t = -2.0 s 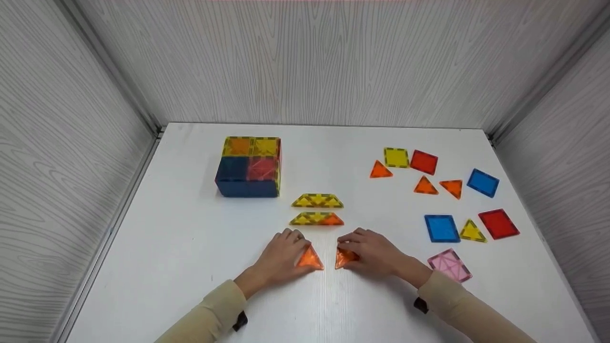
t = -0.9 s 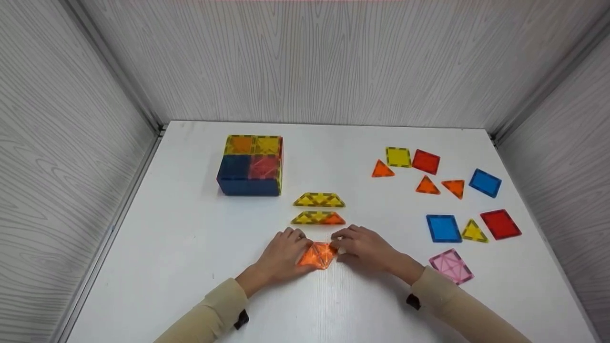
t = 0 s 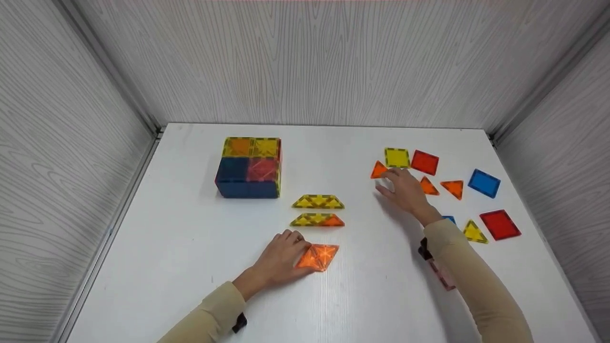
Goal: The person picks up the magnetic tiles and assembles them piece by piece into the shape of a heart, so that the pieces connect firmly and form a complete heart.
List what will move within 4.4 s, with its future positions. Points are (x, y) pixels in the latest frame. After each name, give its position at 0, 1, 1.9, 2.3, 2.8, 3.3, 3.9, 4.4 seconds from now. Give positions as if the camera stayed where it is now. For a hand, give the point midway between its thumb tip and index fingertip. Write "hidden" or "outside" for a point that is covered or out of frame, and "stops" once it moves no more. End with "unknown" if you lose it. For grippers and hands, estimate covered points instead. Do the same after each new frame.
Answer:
orange triangle tile: (379, 171) (378, 176) (371, 238) (359, 253) (345, 261) (340, 261) (340, 260) (337, 254)
left hand: (309, 254) (310, 253) (310, 254) (310, 254) (310, 254) (310, 252) (311, 250) (305, 240)
right hand: (374, 178) (368, 175) (358, 233) (347, 249) (337, 255) (334, 253) (333, 249) (330, 243)

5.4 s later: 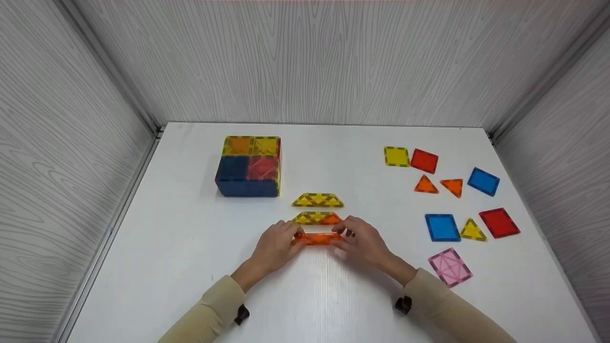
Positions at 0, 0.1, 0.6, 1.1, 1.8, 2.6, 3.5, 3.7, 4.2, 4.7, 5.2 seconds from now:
orange triangle tile: (425, 186) (425, 186) (425, 186) (423, 185) (414, 199) (348, 272) (319, 276) stops
left hand: (301, 235) (298, 236) (293, 237) (292, 237) (292, 237) (292, 237) (292, 237) (289, 242) (308, 264) (323, 271) (321, 270)
right hand: (330, 233) (336, 228) (399, 182) (411, 179) (400, 193) (337, 270) (310, 277) (326, 275) (409, 231) (462, 230) (459, 229)

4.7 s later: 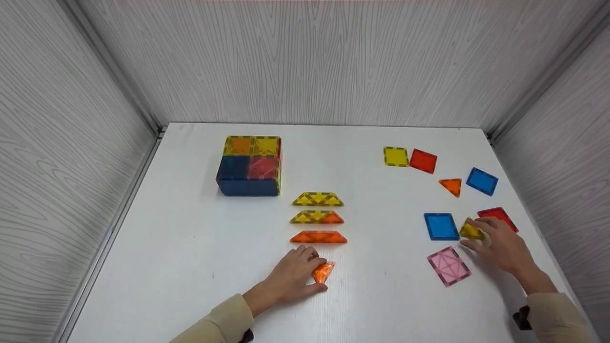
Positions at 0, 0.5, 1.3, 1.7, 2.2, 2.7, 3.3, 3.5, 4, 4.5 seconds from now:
yellow triangle tile: (471, 231) (470, 230) (467, 224) (415, 237) (371, 260) (356, 268) (342, 272) stops
right hand: (461, 229) (457, 228) (455, 218) (403, 233) (360, 258) (347, 266) (335, 269) (334, 269) (364, 245) (421, 200)

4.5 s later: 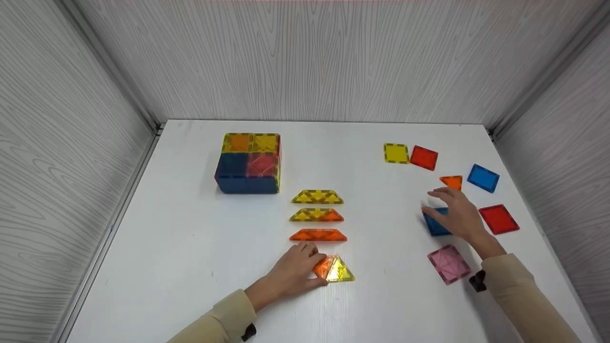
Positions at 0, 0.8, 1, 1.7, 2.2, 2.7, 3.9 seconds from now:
orange triangle tile: (453, 182) (451, 182) (451, 182) (447, 185) (429, 195) (388, 225) (356, 260)
right hand: (421, 197) (442, 178) (442, 178) (439, 180) (421, 192) (378, 222) (351, 260)

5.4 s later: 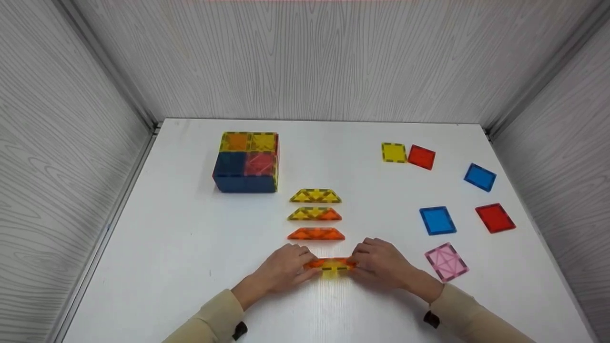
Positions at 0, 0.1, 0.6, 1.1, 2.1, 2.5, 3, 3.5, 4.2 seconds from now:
yellow triangle tile: (334, 266) (333, 264) (327, 256) (327, 255) (327, 256) (327, 256) (327, 256) (330, 258) (341, 259)
pink square tile: (446, 261) (446, 261) (446, 261) (446, 261) (446, 263) (438, 262) (422, 258) (401, 247) (376, 243)
left hand: (315, 263) (314, 261) (307, 254) (306, 253) (309, 253) (308, 254) (309, 254) (312, 255) (325, 255)
right hand: (344, 264) (342, 262) (336, 255) (344, 253) (435, 260) (426, 259) (410, 253) (388, 242) (367, 237)

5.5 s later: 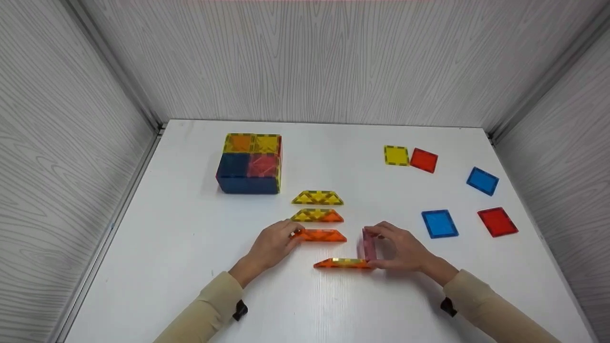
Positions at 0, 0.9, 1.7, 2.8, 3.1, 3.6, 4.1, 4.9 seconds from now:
orange triangle tile: (305, 236) (327, 234) stops
orange triangle tile: (319, 234) (342, 233) (341, 233) (341, 233) (341, 233) (341, 233) hidden hidden
orange triangle tile: (335, 236) (356, 235) (356, 235) (356, 235) (356, 235) hidden hidden hidden
blue square tile: (440, 224) (440, 224) (440, 224) (425, 226) (404, 223) (366, 232) (349, 243) (344, 245)
left hand: (300, 230) (321, 228) stops
right hand: (361, 243) (357, 243) (411, 225) (419, 225) (400, 223) (362, 233) (346, 244) (341, 245)

